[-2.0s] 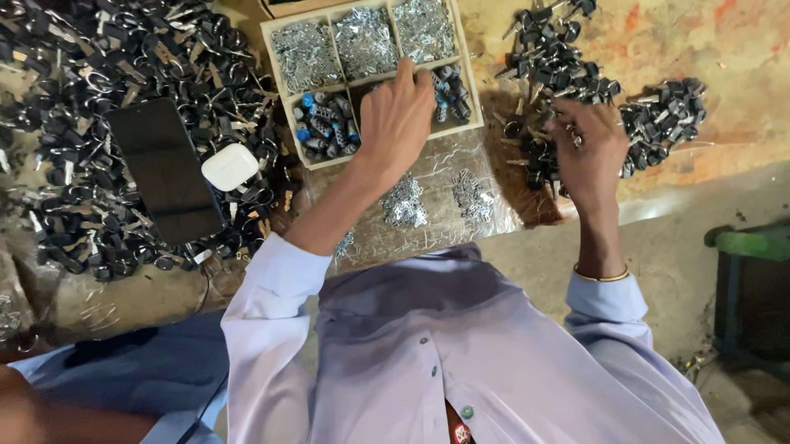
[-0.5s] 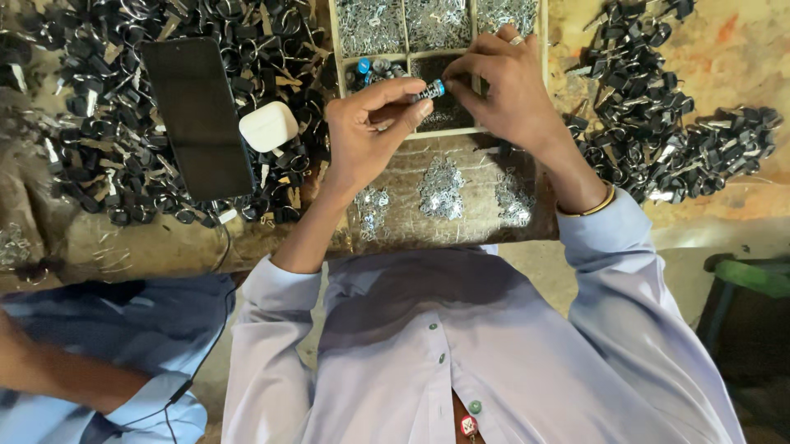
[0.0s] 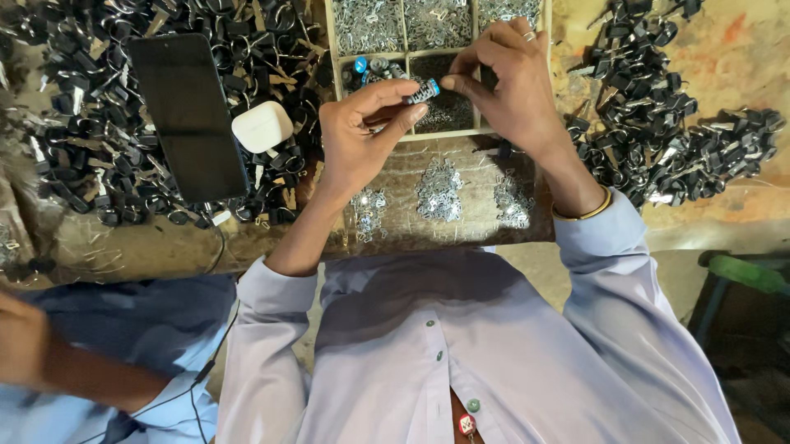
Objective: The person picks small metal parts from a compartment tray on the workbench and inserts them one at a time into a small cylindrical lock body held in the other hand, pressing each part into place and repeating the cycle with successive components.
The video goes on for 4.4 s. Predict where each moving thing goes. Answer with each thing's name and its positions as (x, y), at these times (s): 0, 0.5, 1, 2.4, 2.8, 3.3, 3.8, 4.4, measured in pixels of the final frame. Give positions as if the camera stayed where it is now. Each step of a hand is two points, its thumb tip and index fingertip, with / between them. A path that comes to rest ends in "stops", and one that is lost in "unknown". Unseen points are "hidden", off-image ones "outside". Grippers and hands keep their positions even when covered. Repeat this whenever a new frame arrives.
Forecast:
small lock cylinder with blue cap: (422, 92) (420, 100) (422, 103) (424, 95) (425, 95) (426, 97) (420, 104) (417, 109)
right hand: (447, 81)/(458, 72) (439, 96)/(432, 90) (441, 95)/(433, 88) (441, 86)/(444, 74) (462, 76)/(464, 68) (451, 82)/(459, 74) (435, 99)/(431, 91) (427, 108)/(424, 101)

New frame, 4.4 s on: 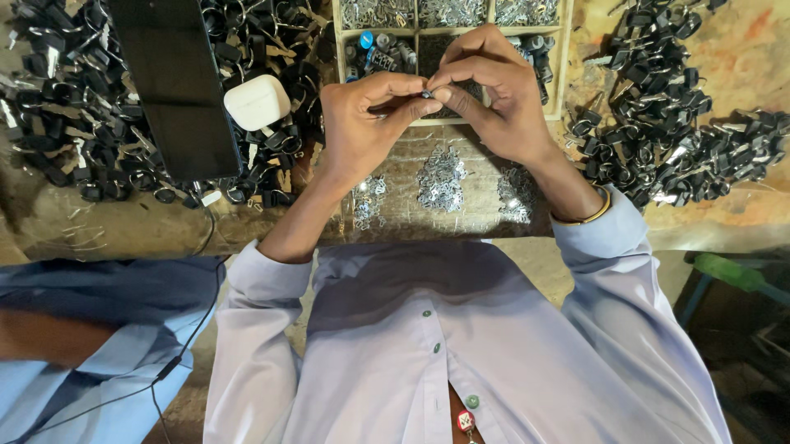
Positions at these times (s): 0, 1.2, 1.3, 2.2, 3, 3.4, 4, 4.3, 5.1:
small lock cylinder with blue cap: (426, 92) (434, 88) (434, 88) (437, 84) (436, 86) (432, 86) (434, 85) (436, 83) (416, 169)
left hand: (429, 100)/(424, 80) (427, 100)/(425, 77) (427, 99)/(424, 77) (427, 97)/(423, 83) (428, 98)/(423, 83) (426, 97)/(421, 81) (426, 99)/(423, 82) (426, 96)/(423, 80) (405, 174)/(399, 164)
right hand: (436, 92)/(434, 85) (447, 80)/(453, 74) (446, 81)/(452, 73) (460, 80)/(463, 75) (443, 77)/(450, 71) (442, 89)/(440, 77) (450, 82)/(443, 70) (478, 73)/(454, 38) (468, 222)/(494, 212)

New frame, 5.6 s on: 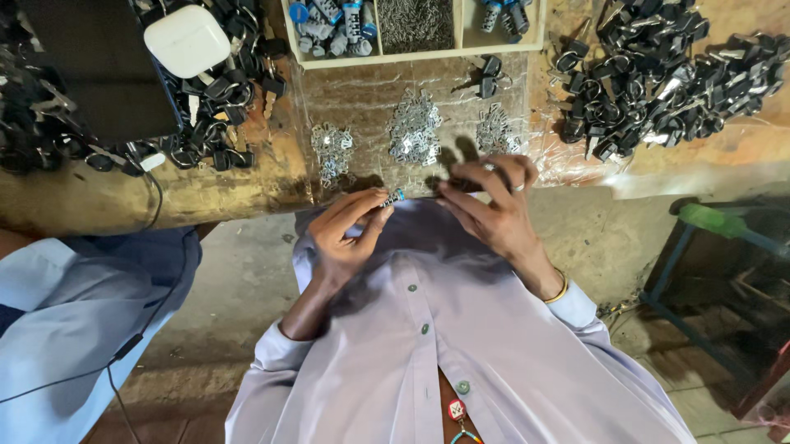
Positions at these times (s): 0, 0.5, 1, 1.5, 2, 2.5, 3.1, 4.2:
small lock cylinder with blue cap: (391, 199) (388, 190) (388, 193) (355, 198) (366, 199) (390, 192) (393, 192) (376, 191)
left hand: (384, 208)/(379, 193) (381, 203)/(375, 189) (380, 205)/(375, 192) (351, 210)/(343, 199) (360, 211)/(353, 199) (387, 206)/(380, 191) (387, 207)/(380, 192) (376, 207)/(363, 194)
right hand: (443, 205)/(444, 189) (411, 202)/(413, 194) (402, 196)/(412, 179) (382, 202)/(369, 186) (410, 207)/(403, 191) (421, 194)/(416, 185) (408, 195)/(415, 186) (403, 209)/(409, 181)

